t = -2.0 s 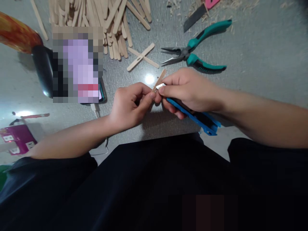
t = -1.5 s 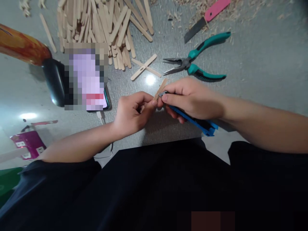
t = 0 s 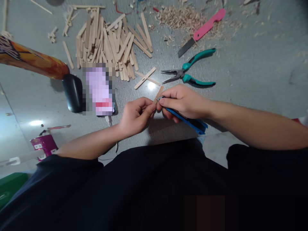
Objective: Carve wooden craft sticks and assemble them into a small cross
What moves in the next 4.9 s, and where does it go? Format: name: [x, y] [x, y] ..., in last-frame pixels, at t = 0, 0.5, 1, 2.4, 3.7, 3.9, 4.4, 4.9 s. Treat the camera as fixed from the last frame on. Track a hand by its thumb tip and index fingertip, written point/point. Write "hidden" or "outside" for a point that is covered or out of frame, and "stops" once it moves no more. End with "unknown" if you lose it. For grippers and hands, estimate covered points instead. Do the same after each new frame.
wooden craft stick: [156, 99] [156, 99] [156, 100] [156, 98] [151, 93] [154, 90] [152, 93] [154, 93]
blue utility knife: [184, 119] [180, 118] [180, 114] [176, 113] [174, 108] [173, 106] [174, 113] [173, 113]
left hand: [158, 106]/[154, 112] [155, 106]/[154, 112] [156, 106]/[153, 113] [155, 106]/[153, 112] [150, 99]/[148, 100] [144, 98]/[149, 93] [144, 97]/[146, 94] [152, 103]/[150, 97]
right hand: [154, 104]/[160, 110] [155, 102]/[160, 110] [158, 97]/[163, 107] [156, 103]/[162, 113] [159, 89]/[166, 103] [158, 86]/[166, 103] [160, 101]/[163, 112] [160, 100]/[161, 109]

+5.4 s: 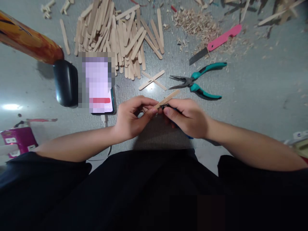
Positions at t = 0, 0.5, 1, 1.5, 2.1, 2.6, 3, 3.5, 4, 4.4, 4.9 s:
blue utility knife: [173, 110] [180, 125] [180, 111] [177, 113] [177, 128] [177, 128] [176, 112] [177, 111] [180, 125] [180, 126] [180, 123]
left hand: [160, 111]/[159, 105] [159, 111]/[159, 107] [157, 110]/[161, 111] [155, 111]/[157, 115] [158, 109]/[159, 110] stops
right hand: [163, 108]/[163, 118] [166, 104]/[163, 114] [165, 109]/[170, 121] [164, 112]/[167, 120] [162, 107]/[163, 119] [160, 108]/[165, 120] [163, 107]/[166, 119] [162, 110]/[165, 121] [164, 105]/[167, 117] [163, 106]/[166, 115] [164, 103]/[164, 112]

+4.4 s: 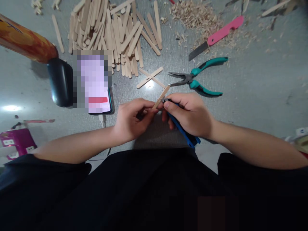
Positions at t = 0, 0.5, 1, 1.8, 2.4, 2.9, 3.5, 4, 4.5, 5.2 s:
blue utility knife: [179, 124] [180, 122] [179, 125] [181, 122] [178, 124] [179, 123] [181, 122] [177, 111] stops

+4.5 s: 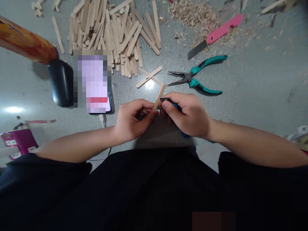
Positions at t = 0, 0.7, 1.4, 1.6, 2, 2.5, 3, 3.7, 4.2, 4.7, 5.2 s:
blue utility knife: [176, 108] [176, 107] [175, 109] [176, 108] [176, 109] [179, 115] [181, 119] [178, 109] [182, 109] [183, 110] [189, 100]
left hand: [158, 113]/[156, 112] [162, 113]/[155, 114] [162, 114]/[154, 115] [161, 112]/[155, 113] [161, 112]/[155, 113] [161, 114]/[156, 114] [162, 113]/[157, 113] [161, 114]/[156, 113] [160, 114]/[157, 113] [159, 111]/[155, 112] [159, 107]/[153, 111]
right hand: [163, 104]/[163, 114] [164, 102]/[166, 113] [161, 107]/[169, 118] [161, 105]/[165, 116] [161, 107]/[165, 117] [161, 108]/[163, 118] [162, 101]/[164, 112] [162, 106]/[166, 117] [170, 90]/[169, 102] [174, 89]/[170, 99] [176, 99]/[168, 103]

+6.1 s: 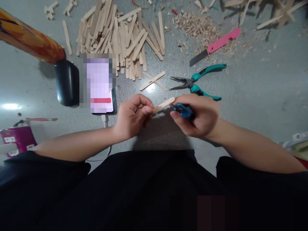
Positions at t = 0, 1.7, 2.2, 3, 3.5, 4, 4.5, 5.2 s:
wooden craft stick: [160, 107] [156, 107] [156, 106] [156, 106] [156, 108] [155, 107] [155, 115] [156, 108]
blue utility knife: [183, 110] [174, 110] [174, 110] [174, 110] [174, 112] [173, 112] [170, 118] [176, 111]
left hand: [157, 105]/[151, 111] [158, 114]/[153, 114] [157, 114]/[153, 114] [160, 116]/[154, 115] [162, 120]/[153, 116] [161, 121]/[152, 117] [163, 128]/[149, 124] [162, 120]/[150, 116]
right hand: [172, 112]/[169, 113] [177, 111]/[168, 107] [177, 110]/[169, 106] [178, 110]/[169, 107] [174, 113]/[168, 109] [175, 112]/[168, 109] [161, 113]/[170, 116] [164, 109]/[173, 113]

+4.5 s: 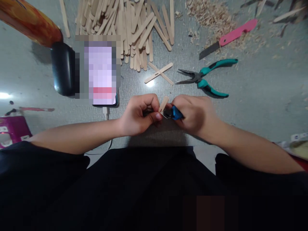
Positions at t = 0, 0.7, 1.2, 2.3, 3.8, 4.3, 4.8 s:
wooden craft stick: [162, 109] [163, 101] [164, 101] [162, 102] [162, 113] [164, 109] [164, 110]
blue utility knife: [175, 114] [182, 107] [183, 104] [180, 108] [177, 117] [178, 113] [179, 114]
left hand: [169, 123]/[155, 118] [171, 114]/[156, 110] [174, 112]/[158, 108] [170, 114]/[155, 111] [170, 128]/[154, 120] [171, 128]/[156, 116] [170, 128]/[156, 117]
right hand: [166, 107]/[174, 111] [170, 103]/[178, 108] [178, 105]/[182, 107] [176, 108]/[178, 110] [174, 118]/[173, 117] [176, 112]/[178, 114] [176, 113]/[180, 114]

